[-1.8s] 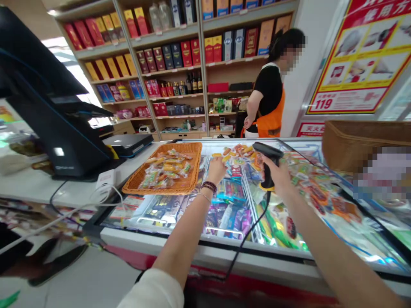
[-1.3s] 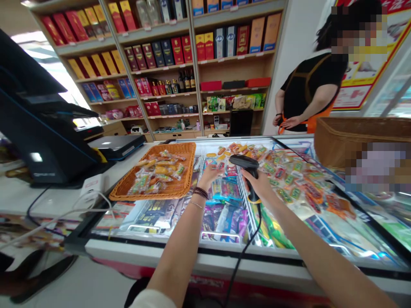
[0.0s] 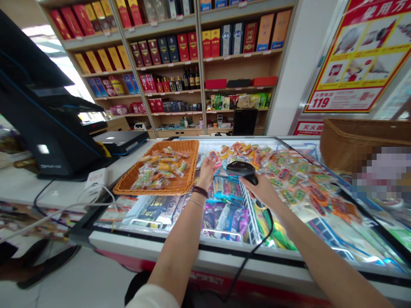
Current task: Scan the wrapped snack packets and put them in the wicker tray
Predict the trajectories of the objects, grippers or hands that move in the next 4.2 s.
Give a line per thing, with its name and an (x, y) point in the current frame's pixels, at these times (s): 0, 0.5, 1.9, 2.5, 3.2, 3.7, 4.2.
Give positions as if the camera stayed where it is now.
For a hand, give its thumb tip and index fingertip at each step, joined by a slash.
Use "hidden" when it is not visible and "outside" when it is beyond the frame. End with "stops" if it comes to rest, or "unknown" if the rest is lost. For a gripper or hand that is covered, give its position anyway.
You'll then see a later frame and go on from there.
black handheld barcode scanner: (244, 171) (244, 171) (245, 173) (245, 173) (242, 162) (209, 155) (293, 147)
small clear-wrapped snack packet: (213, 158) (213, 159) (212, 161) (213, 161) (211, 155) (150, 159) hidden
left hand: (218, 157)/(216, 156) (217, 157)/(213, 156) (217, 160)/(211, 156) (217, 159)/(212, 157) (218, 154)/(213, 153) (157, 158)/(153, 153) (262, 168)/(266, 160)
right hand: (240, 178)/(248, 187) (240, 178)/(248, 187) (242, 180)/(248, 187) (243, 180)/(247, 185) (236, 168)/(244, 177) (199, 154)/(208, 161) (282, 143)/(285, 153)

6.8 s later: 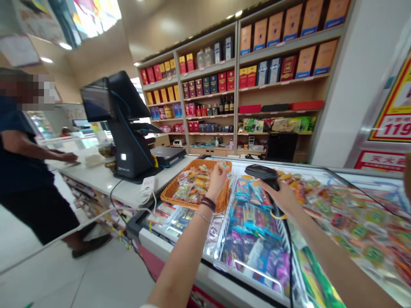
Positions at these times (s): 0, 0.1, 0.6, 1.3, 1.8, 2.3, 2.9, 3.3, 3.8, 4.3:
black handheld barcode scanner: (265, 177) (254, 174) (294, 178) (380, 217) (298, 192) (286, 194) (285, 194) (287, 196) (290, 197) (268, 177)
small clear-wrapped snack packet: (223, 168) (207, 167) hidden hidden hidden hidden hidden hidden hidden hidden
small clear-wrapped snack packet: hidden hidden hidden (330, 210) (253, 189) (253, 188) (254, 187) (253, 187) (253, 188) (226, 171)
left hand: (227, 168)/(224, 170) (213, 168)/(211, 171) (235, 172)/(236, 163) (333, 222)/(332, 213) (266, 192)/(258, 187) (266, 194)/(257, 185) (265, 193)/(257, 185) (264, 193)/(257, 185) (264, 193)/(257, 185) (230, 175)/(228, 169)
right hand: (256, 181)/(265, 192) (245, 179)/(254, 189) (282, 176)/(289, 187) (362, 208)/(364, 221) (289, 193)/(297, 202) (278, 198)/(287, 210) (278, 200)/(288, 212) (281, 202)/(291, 216) (282, 203)/(293, 217) (258, 178)/(264, 185)

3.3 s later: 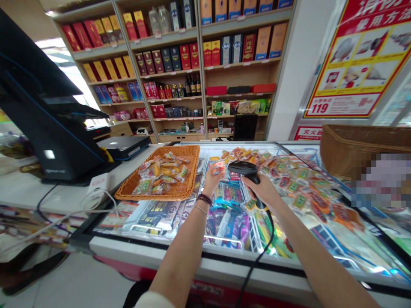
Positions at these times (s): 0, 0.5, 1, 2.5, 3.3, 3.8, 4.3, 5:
black handheld barcode scanner: (245, 170) (247, 171) (229, 156) (274, 172) (255, 171) (251, 172) (251, 171) (211, 160)
small clear-wrapped snack packet: (219, 168) (219, 168) (191, 155) hidden hidden hidden hidden hidden
small clear-wrapped snack packet: hidden hidden hidden (238, 170) (228, 169) hidden hidden (148, 166)
left hand: (228, 171)/(223, 164) (228, 171)/(222, 165) (196, 159)/(193, 153) (245, 173)/(241, 167) (236, 169)/(230, 162) unknown
right hand: (240, 177)/(249, 187) (241, 178)/(250, 187) (220, 157)/(226, 163) (264, 171)/(270, 178) (246, 174)/(253, 181) (244, 177)/(252, 187) (244, 176)/(252, 186) (202, 162)/(210, 169)

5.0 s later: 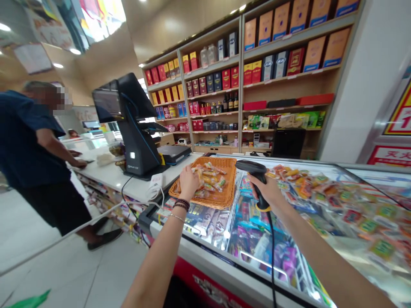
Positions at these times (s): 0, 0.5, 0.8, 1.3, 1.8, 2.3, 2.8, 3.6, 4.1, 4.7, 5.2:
black handheld barcode scanner: (254, 174) (354, 194) (346, 201) (301, 193) (298, 194) (293, 186) (244, 174) (340, 192) (322, 192) (308, 193) (300, 193)
small clear-wrapped snack packet: hidden hidden (284, 200) (263, 188) (262, 188) (253, 178) (192, 172) hidden hidden hidden hidden
clear snack packet with green label: (299, 224) (299, 224) hidden hidden hidden hidden hidden (311, 221) (288, 199) (262, 189) (267, 185)
left hand: (197, 173)/(196, 164) (295, 210)/(295, 201) (289, 208)/(283, 200) (275, 190)/(267, 181) (273, 190)/(266, 182) (261, 179)/(253, 171) (195, 174)/(190, 165) (315, 225)/(317, 223) (312, 224)/(303, 213) (262, 177)/(263, 182) (274, 187)/(270, 179)
right hand: (246, 175)/(253, 183) (334, 188)/(342, 199) (329, 196)/(337, 207) (290, 195)/(299, 207) (288, 197)/(299, 210) (281, 186)/(291, 196) (234, 175)/(244, 182) (323, 186)/(332, 196) (310, 189)/(317, 198) (297, 193)/(306, 204) (292, 197)/(301, 211)

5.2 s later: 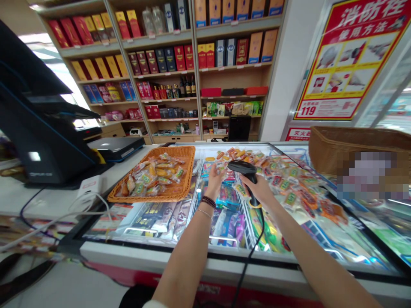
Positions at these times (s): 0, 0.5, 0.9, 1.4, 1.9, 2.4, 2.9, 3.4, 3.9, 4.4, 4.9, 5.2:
black handheld barcode scanner: (245, 171) (243, 172) (232, 160) (205, 162) (273, 160) (256, 171) (246, 171) (245, 172) (245, 173) (246, 174) (248, 175) (238, 162)
clear snack packet with green label: (220, 169) (219, 169) (202, 157) (144, 167) hidden hidden hidden hidden hidden hidden hidden hidden
clear packet with yellow snack: hidden hidden hidden hidden hidden (221, 171) (223, 167) (222, 166) (222, 165) (222, 167) (221, 167) (210, 159)
left hand: (226, 170)/(223, 162) (226, 169)/(224, 162) (207, 159)/(202, 151) (151, 168)/(146, 157) (246, 186)/(246, 173) (238, 179)/(226, 175) (231, 170)/(224, 165) (231, 170)/(223, 166) (230, 170)/(224, 166) (230, 171)/(225, 167) (230, 171)/(222, 168) (218, 159)/(210, 158)
right hand: (238, 176)/(245, 186) (237, 177)/(245, 186) (223, 164)/(229, 171) (196, 163)/(204, 169) (263, 156)/(267, 164) (247, 168)/(253, 174) (239, 173)/(246, 180) (239, 176)/(246, 185) (239, 178)/(247, 186) (242, 180)/(248, 188) (243, 181)/(250, 189) (230, 165)/(238, 173)

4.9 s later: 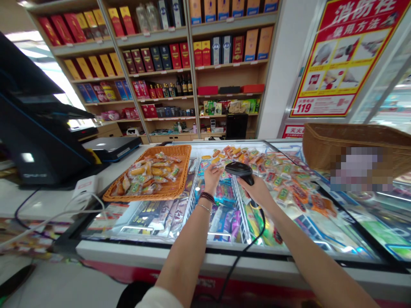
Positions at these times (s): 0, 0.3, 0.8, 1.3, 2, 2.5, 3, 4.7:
black handheld barcode scanner: (241, 172) (232, 160) (187, 157) (237, 154) (244, 163) (240, 161) (234, 164) (225, 169)
clear packet with yellow snack: (216, 165) (205, 157) (153, 158) hidden hidden hidden hidden hidden
clear packet with orange snack: hidden hidden hidden hidden (218, 162) (212, 163) hidden (199, 163)
left hand: (225, 169)/(217, 166) (212, 158)/(205, 156) (161, 157)/(156, 150) (221, 161)/(222, 155) (224, 167)/(224, 168) (211, 162)/(212, 161) unknown
right hand: (236, 178)/(243, 186) (223, 163)/(231, 170) (180, 156)/(187, 161) (228, 153)/(233, 159) (236, 162)/(241, 168) (232, 161)/(238, 168) (226, 166)/(233, 173) (224, 177)/(228, 179)

